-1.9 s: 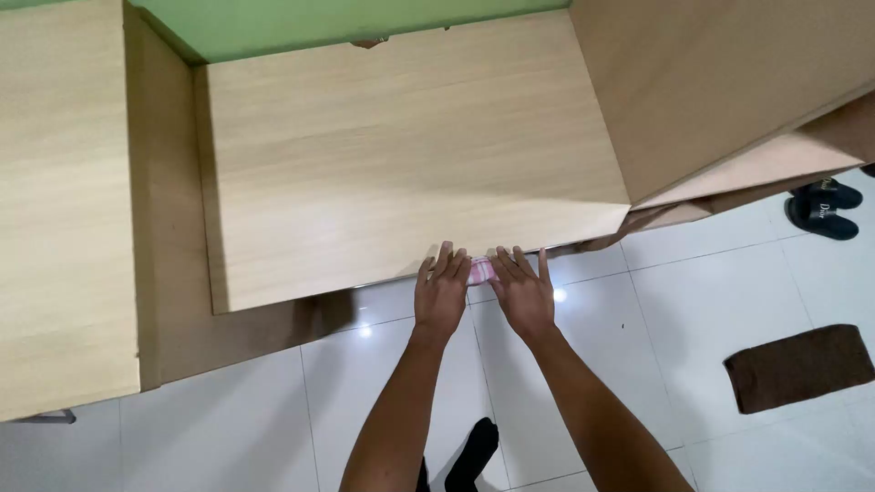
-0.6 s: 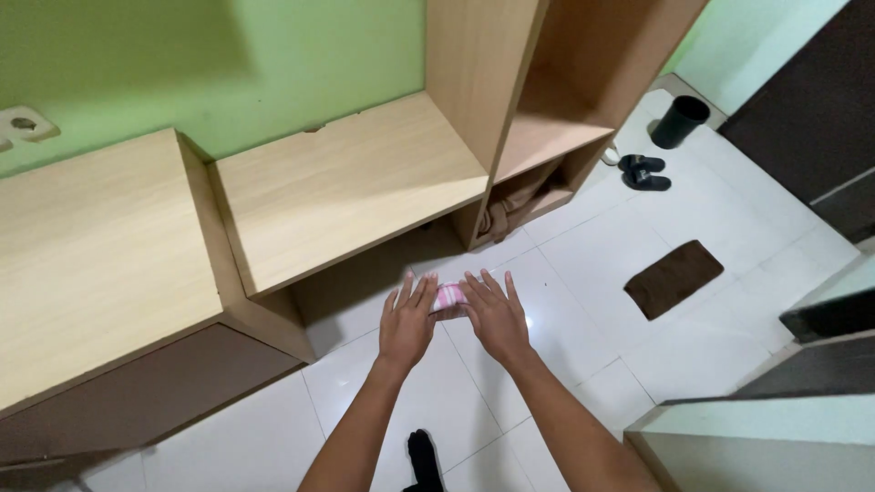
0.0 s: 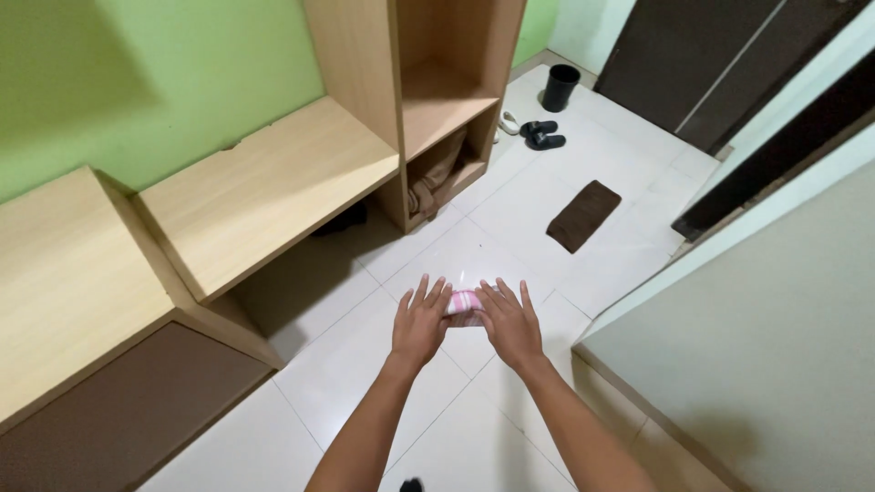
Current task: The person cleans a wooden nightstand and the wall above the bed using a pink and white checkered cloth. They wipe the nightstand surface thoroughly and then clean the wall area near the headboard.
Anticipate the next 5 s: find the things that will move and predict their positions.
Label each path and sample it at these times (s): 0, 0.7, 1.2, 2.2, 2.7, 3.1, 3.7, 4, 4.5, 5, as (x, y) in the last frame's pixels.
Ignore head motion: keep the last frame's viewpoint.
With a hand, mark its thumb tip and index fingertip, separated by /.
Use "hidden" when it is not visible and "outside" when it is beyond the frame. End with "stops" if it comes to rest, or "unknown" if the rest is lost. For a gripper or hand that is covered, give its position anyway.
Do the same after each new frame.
pink and white checkered cloth: (465, 306) (616, 377) (772, 408) outside outside outside outside outside outside outside
left hand: (444, 321)/(448, 286) (592, 376)/(607, 350) (739, 399)/(766, 372) outside outside outside outside outside outside outside
right hand: (478, 315)/(476, 291) (631, 396)/(643, 367) (784, 432)/(811, 407) outside outside outside outside outside outside outside

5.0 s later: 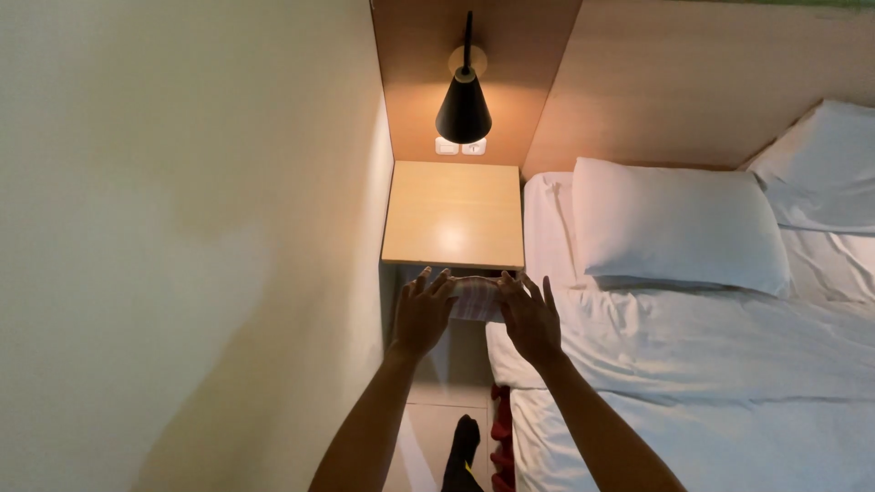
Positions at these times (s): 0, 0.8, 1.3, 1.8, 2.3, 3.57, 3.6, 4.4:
pink and white checkered cloth: (476, 298) (466, 256) (461, 255) (458, 250) (496, 256) (496, 243) stops
left hand: (454, 298)/(453, 278) (449, 259)/(450, 245) (458, 256)/(454, 238) (457, 250)/(450, 232) (496, 258)/(490, 239) (496, 244)/(491, 226) stops
right hand: (504, 305)/(501, 280) (482, 259)/(480, 244) (464, 257)/(472, 238) (460, 252)/(468, 233) (500, 258)/(508, 240) (498, 244)/(509, 227) stops

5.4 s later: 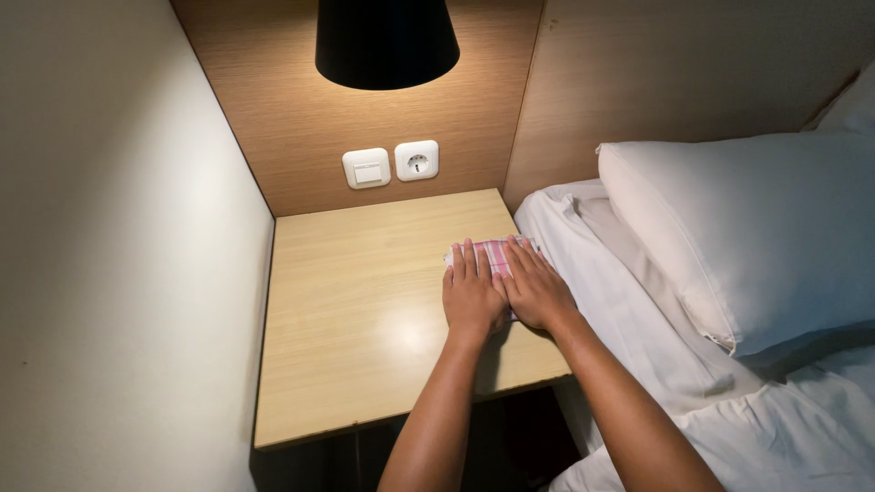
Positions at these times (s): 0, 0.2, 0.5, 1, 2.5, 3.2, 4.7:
pink and white checkered cloth: (496, 275) (497, 261) (488, 236) (474, 214) (483, 332) (453, 266) (451, 283)
left hand: (497, 275)/(480, 248) (499, 260)/(480, 234) (490, 235)/(471, 213) (477, 210)/(458, 192) (486, 336)/(465, 302) (454, 266)/(437, 241) (450, 283)/(432, 258)
right hand: (504, 273)/(508, 243) (505, 258)/(509, 230) (496, 234)/(497, 209) (481, 211)/(483, 196) (491, 334)/(494, 299) (460, 266)/(463, 239) (459, 282)/(461, 254)

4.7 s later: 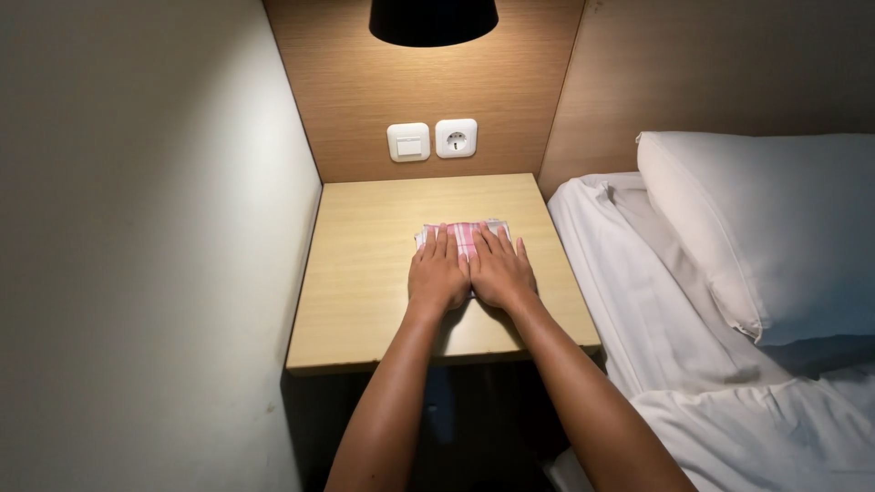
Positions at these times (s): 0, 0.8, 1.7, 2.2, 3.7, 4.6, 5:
pink and white checkered cloth: (465, 256) (430, 321) (409, 252) (411, 217) (354, 333) (344, 322) (360, 266)
left hand: (463, 255)/(449, 231) (427, 326)/(413, 292) (405, 251)/(395, 228) (407, 217)/(399, 200) (354, 337)/(336, 307) (340, 326)/(326, 300) (359, 270)/(343, 250)
right hand: (471, 254)/(477, 230) (436, 324)/(446, 288) (411, 252)/(422, 226) (414, 218)/(423, 197) (358, 336)/(366, 300) (345, 328)/(340, 295) (361, 272)/(354, 245)

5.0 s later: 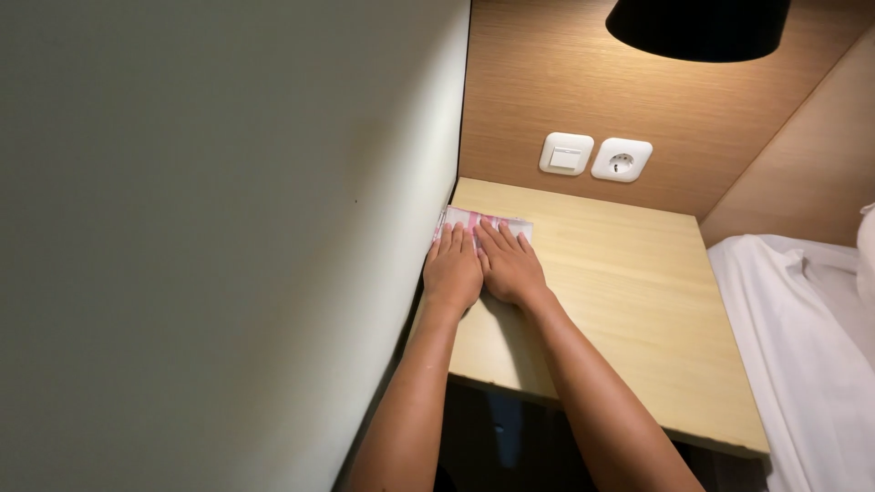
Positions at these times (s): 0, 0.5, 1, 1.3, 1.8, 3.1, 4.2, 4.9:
pink and white checkered cloth: (479, 247) (490, 208) (488, 210) (492, 237) (500, 288) (644, 327) (682, 385) (537, 360)
left hand: (477, 251)/(464, 228) (488, 208)/(474, 190) (490, 211)/(475, 194) (491, 238)/(479, 216) (503, 293)/(489, 263) (648, 327)/(632, 296) (669, 421)/(687, 363) (515, 389)/(537, 338)
right hand: (480, 252)/(477, 225) (490, 208)/(487, 187) (491, 211)/(487, 190) (495, 237)/(492, 214) (504, 293)/(502, 262) (652, 328)/(650, 298) (727, 439)/(692, 364) (558, 401)/(548, 341)

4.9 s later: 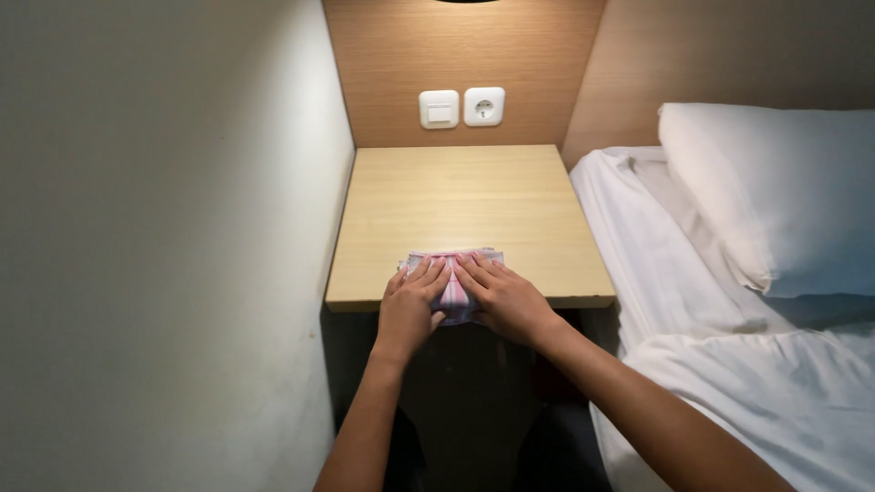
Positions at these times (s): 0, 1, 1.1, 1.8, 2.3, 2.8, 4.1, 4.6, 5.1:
pink and white checkered cloth: (453, 286) (395, 288) (411, 288) (565, 288) (559, 288) (460, 291) (373, 296) (369, 295) (417, 294)
left hand: (441, 316)/(448, 267) (387, 321)/(389, 284) (402, 320)/(405, 285) (558, 320)/(563, 272) (548, 318)/(557, 274) (450, 324)/(455, 276) (365, 332)/(360, 289) (369, 336)/(355, 289) (421, 334)/(408, 290)
right hand: (475, 315)/(456, 266) (423, 320)/(402, 270) (439, 321)/(418, 270) (596, 323)/(569, 269) (589, 323)/(564, 267) (487, 326)/(464, 273) (402, 321)/(377, 279) (397, 318)/(374, 277) (443, 326)/(421, 278)

